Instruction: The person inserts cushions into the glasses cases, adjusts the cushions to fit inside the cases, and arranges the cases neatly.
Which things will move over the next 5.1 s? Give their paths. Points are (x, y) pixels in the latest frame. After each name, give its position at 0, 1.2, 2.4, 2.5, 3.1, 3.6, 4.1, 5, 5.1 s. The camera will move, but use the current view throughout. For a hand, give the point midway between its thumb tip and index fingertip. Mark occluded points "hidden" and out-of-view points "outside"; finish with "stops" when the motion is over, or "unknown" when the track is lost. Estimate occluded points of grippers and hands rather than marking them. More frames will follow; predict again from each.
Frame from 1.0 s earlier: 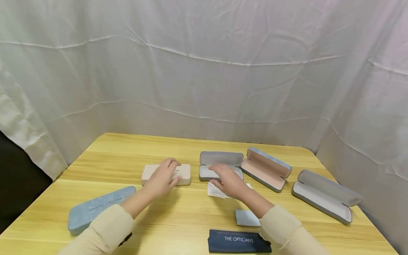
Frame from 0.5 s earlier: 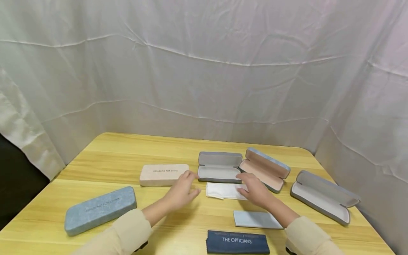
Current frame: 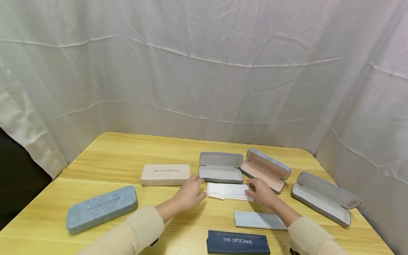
white cleaning cloth: (229, 191) (229, 191) (225, 181) (224, 180) (221, 170) (222, 172) stops
left hand: (206, 188) (208, 191) (207, 175) (206, 173) (204, 166) (204, 167) (204, 169) stops
right hand: (247, 190) (248, 189) (246, 181) (246, 178) (242, 169) (243, 171) stops

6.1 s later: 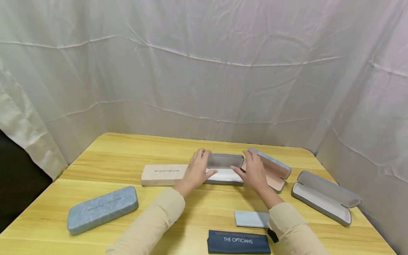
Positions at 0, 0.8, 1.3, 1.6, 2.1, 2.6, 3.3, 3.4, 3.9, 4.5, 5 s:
left hand: (215, 161) (212, 169) (212, 169) (212, 169) stops
right hand: (239, 160) (232, 169) (231, 169) (232, 171) (231, 172) stops

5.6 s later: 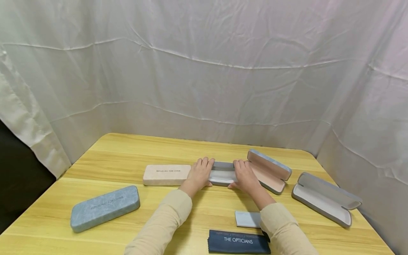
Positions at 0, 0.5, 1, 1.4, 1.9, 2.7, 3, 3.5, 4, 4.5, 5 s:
left hand: (214, 172) (214, 172) (214, 172) (214, 172) (214, 172) (214, 172) (214, 173) (211, 173) (212, 173) (220, 180) (230, 192)
right hand: (232, 176) (232, 177) (232, 176) (232, 176) (231, 174) (229, 177) (230, 177) (229, 178) (231, 177) (242, 186) (253, 206)

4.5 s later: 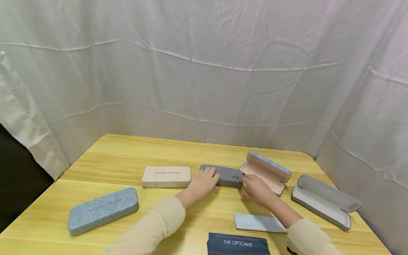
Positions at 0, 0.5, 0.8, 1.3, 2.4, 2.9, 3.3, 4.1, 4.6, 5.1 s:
light blue cleaning cloth: (259, 222) (259, 222) (259, 222) (262, 223) (261, 208) (260, 188) (258, 181) (263, 179) (260, 179) (263, 183)
left hand: (220, 182) (229, 194) (237, 207) (243, 216) (240, 198) (240, 181) (241, 175) (246, 173) (244, 173) (247, 175)
right hand: (242, 188) (252, 208) (263, 213) (276, 219) (276, 212) (274, 191) (273, 183) (278, 181) (275, 183) (283, 189)

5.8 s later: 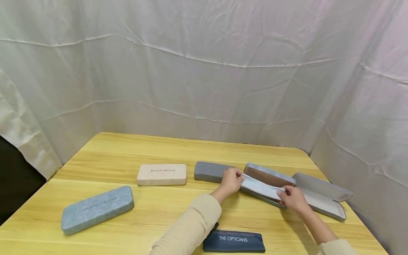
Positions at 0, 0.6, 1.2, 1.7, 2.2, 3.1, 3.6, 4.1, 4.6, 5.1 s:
light blue cleaning cloth: (262, 188) (263, 189) (265, 194) (266, 198) (266, 201) stops
blue glasses case with pink lining: (266, 182) (267, 184) (268, 189) (268, 192) (267, 194) (266, 194) (266, 194) (266, 195) (263, 195) (263, 196)
left hand: (245, 178) (247, 179) (248, 186) (248, 187) (244, 191) (240, 178) (257, 189) (257, 191) (253, 192) (251, 193)
right hand: (283, 194) (283, 194) (286, 196) (288, 203) (285, 206) (293, 192) (278, 193) (279, 197) (274, 197) (272, 199)

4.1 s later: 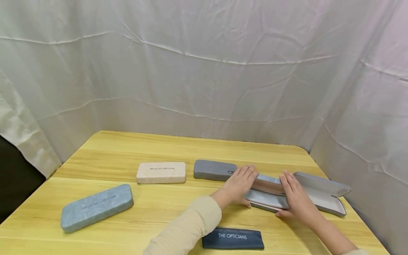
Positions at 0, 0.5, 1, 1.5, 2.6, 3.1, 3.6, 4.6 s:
left hand: (257, 189) (252, 190) (250, 191) (250, 192) stops
right hand: (278, 195) (274, 195) (272, 197) (271, 196) (272, 198) stops

